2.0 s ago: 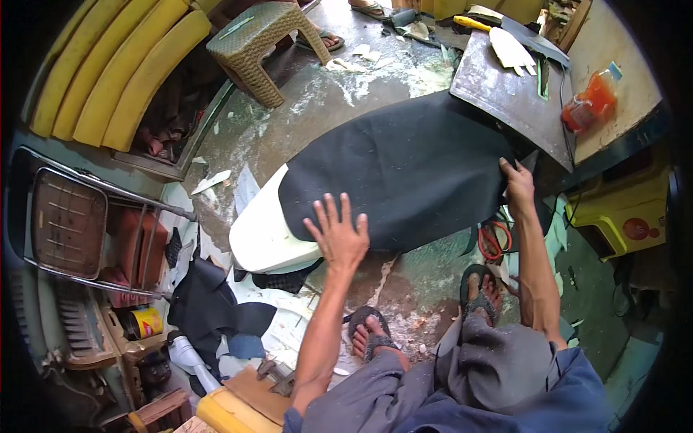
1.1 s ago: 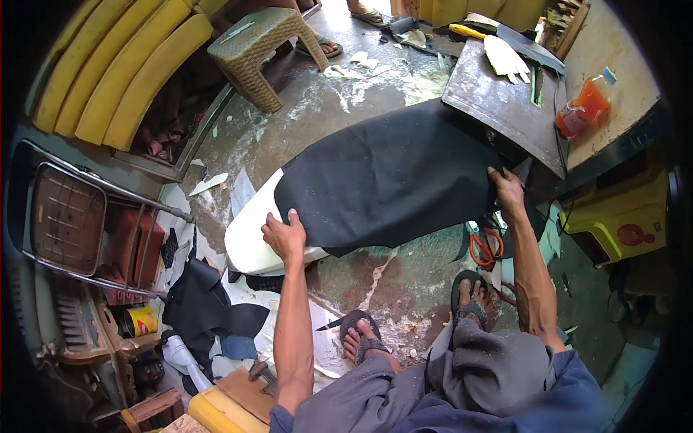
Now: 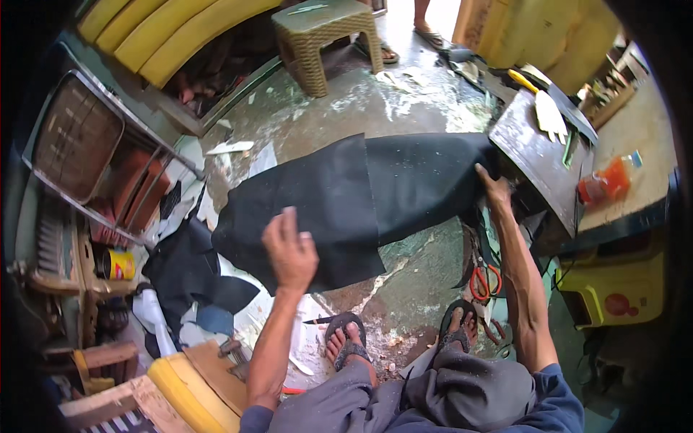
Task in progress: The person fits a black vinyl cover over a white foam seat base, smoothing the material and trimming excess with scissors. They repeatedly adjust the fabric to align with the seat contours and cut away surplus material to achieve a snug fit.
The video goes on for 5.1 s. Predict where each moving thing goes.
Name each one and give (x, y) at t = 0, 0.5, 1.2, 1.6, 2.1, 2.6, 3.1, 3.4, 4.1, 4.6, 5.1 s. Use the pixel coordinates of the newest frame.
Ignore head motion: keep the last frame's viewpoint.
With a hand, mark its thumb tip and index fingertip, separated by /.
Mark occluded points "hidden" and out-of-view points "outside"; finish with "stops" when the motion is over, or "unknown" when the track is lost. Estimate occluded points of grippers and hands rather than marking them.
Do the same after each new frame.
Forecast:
large black vinyl cover piece: (303, 211) (303, 211) (303, 211) (299, 196) (335, 153) (355, 178) (380, 236) (383, 240) (358, 226) stops
smaller black vinyl piece with white backing: (428, 182) (413, 130) (138, 297) (159, 291) stops
white foam seat base: (357, 200) (357, 200) (340, 204) (358, 204) (368, 215) stops
left hand: (305, 235)/(290, 209) (359, 234)/(309, 185) (198, 314)/(188, 310) (335, 230)/(294, 224) (314, 202)/(321, 215) (295, 271)/(276, 259) (334, 345)/(314, 334) (350, 356)/(333, 345) (292, 201)/(295, 203) (293, 200)/(294, 205) (289, 194)/(289, 199)
right hand: (477, 167)/(490, 173) (502, 41)/(485, 32) (365, 183)/(372, 166) (423, 188)/(440, 172) (419, 175)/(423, 188) (452, 180)/(449, 183) (489, 249)/(488, 246) (493, 253)/(494, 251) (394, 159)/(398, 154) (393, 158)/(397, 160) (391, 151)/(394, 153)

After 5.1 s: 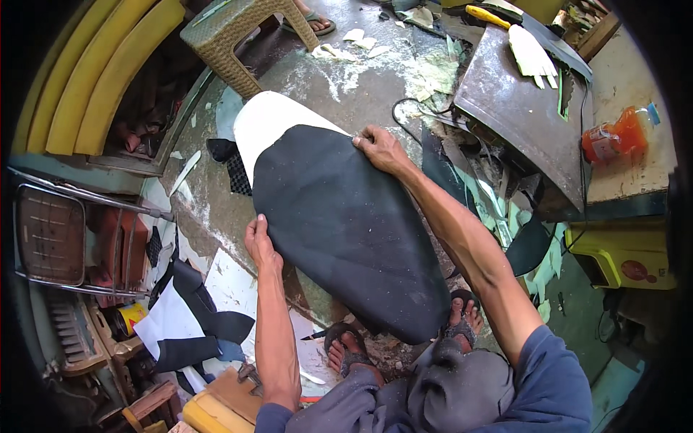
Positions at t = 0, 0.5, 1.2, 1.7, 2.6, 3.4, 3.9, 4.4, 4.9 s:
large black vinyl cover piece: (344, 227) (345, 229) (347, 228) (355, 228) (362, 223) (308, 212) (312, 216) (346, 228) (334, 220)
left hand: (259, 214)/(262, 217) (256, 207)/(256, 210) (248, 200)/(248, 201) (332, 248)/(314, 219) (408, 283)/(392, 240) (289, 268)/(307, 248) (323, 271)/(335, 253) (389, 280)/(378, 245) (308, 274)/(322, 256)
right hand: (355, 139)/(361, 138) (342, 130)/(349, 130) (334, 129)/(343, 128) (375, 229)/(381, 189) (430, 259)/(427, 247) (372, 234)/(369, 215) (434, 190)/(435, 177) (445, 202)/(448, 178) (405, 229)/(400, 219)

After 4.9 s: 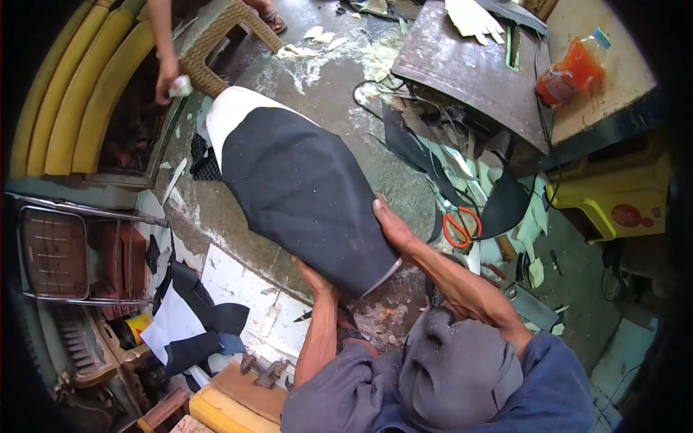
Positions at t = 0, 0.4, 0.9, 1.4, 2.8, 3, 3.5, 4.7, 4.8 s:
large black vinyl cover piece: (309, 198) (297, 196) (303, 202) (303, 206) (299, 201) (300, 201) (282, 213) (287, 216) (288, 216)
white foam seat base: (301, 186) (289, 183) (283, 191) stops
orange-handled scissors: (454, 216) (454, 216) (454, 216) (454, 216) (454, 216) (454, 216) (444, 217) (391, 306) (384, 306)
left hand: (293, 254)/(306, 237) (281, 258)/(299, 248) (301, 295)/(312, 290) (300, 300)/(307, 288) (317, 294)/(324, 287) (320, 294)/(326, 287) (301, 316)/(305, 310) (321, 304)/(328, 312) (322, 304)/(329, 312)
right hand: (376, 199)/(375, 193) (356, 221)/(355, 224) (370, 234)/(369, 231) (374, 248)/(370, 241) (369, 257)/(368, 250) (360, 260)/(361, 252) (446, 228)/(448, 213) (394, 321)/(397, 307) (388, 320)/(389, 308)

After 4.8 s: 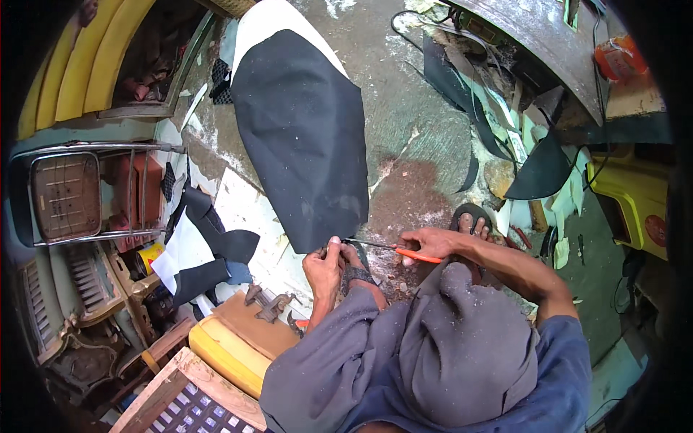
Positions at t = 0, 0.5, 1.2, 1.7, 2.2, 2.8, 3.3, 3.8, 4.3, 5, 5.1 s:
large black vinyl cover piece: (305, 141) (303, 138) (314, 124) (307, 130) (307, 132) (307, 127) (303, 130) (299, 126) (299, 126) outside (196, 2)
white foam seat base: (300, 122) (300, 122) (300, 122) (300, 122) (300, 122) (300, 122) (300, 122) (300, 122) (300, 122) (262, 121) (254, 118)
orange-handled scissors: (400, 251) (386, 254) (380, 237) (368, 237) (359, 234) (344, 215) (319, 217) (377, 172) (439, 163) stops
left hand: (334, 240)/(340, 249) (336, 239)/(345, 250) (353, 227)/(358, 239) (331, 229)/(341, 234) (337, 228)/(341, 231) (346, 226)/(344, 221) (343, 226)/(345, 224) (280, 252)/(300, 240) (274, 250)/(293, 244) (281, 226)/(263, 219) (265, 218)/(236, 209)
right hand: (401, 267)/(404, 254) (389, 268)/(388, 257) (385, 247)/(384, 241) (379, 245)/(386, 242) (380, 235)/(381, 235) (366, 218)/(376, 211) (339, 213)/(372, 208) (399, 186)/(406, 172) (315, 222)/(289, 209) unknown

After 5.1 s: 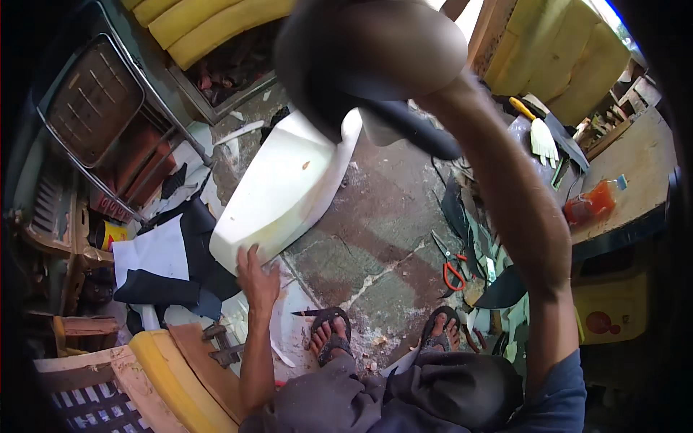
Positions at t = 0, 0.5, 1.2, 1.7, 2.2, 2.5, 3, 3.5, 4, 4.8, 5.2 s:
large black vinyl cover piece: (346, 76) (304, 189) (334, 226) (355, 284) (345, 267) (350, 270) (353, 268) (342, 260) (335, 258) (345, 259) (340, 260)
orange-handled scissors: (450, 265) (450, 265) (450, 265) (450, 265) (450, 265) (450, 265) (448, 273) (446, 279) (448, 275) stops
left hand: (266, 271)/(242, 251) (285, 257)/(290, 207) (207, 267)/(217, 246) (314, 344)/(310, 342) (306, 244)/(301, 240) (305, 249)/(301, 247) (304, 250)/(298, 245) (285, 255)/(282, 258) (287, 250)/(283, 250) stops
right hand: (334, 21)/(311, 27) (422, 162)/(445, 72) (485, 189)/(478, 170) (422, 312)/(420, 307) (408, 239)/(410, 241) (413, 244)/(419, 245) (428, 255)/(437, 243) (452, 281)/(460, 268) (428, 266)/(434, 254) (405, 241)/(412, 245) (402, 242)/(410, 244)

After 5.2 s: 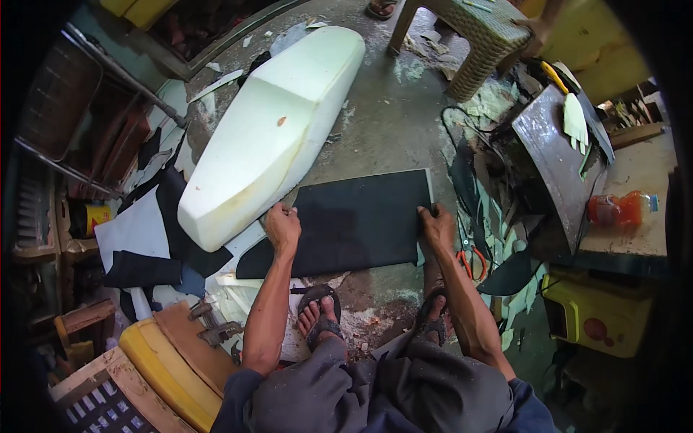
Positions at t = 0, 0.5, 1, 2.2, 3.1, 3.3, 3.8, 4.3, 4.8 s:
large black vinyl cover piece: (349, 224) (353, 225) (366, 213) (363, 211) stops
orange-handled scissors: (469, 254) (469, 254) (463, 257) (437, 278) (432, 264) (432, 265) (428, 258) (413, 253) (414, 244)
left hand: (293, 208)/(286, 205) (295, 213)/(288, 210) (362, 226)/(363, 218) (416, 243)/(417, 237) (417, 244)/(420, 238) (417, 243)/(421, 237) (418, 239)/(419, 233) (413, 229)/(412, 222) (408, 217)/(405, 213)
right hand: (422, 208)/(431, 210) (425, 204)/(434, 205) (465, 263)/(472, 253) (430, 286)/(443, 288) (426, 267)/(435, 274) (425, 269)/(434, 275) (420, 262)/(428, 270) (405, 254)/(412, 265) (406, 238)/(409, 256)

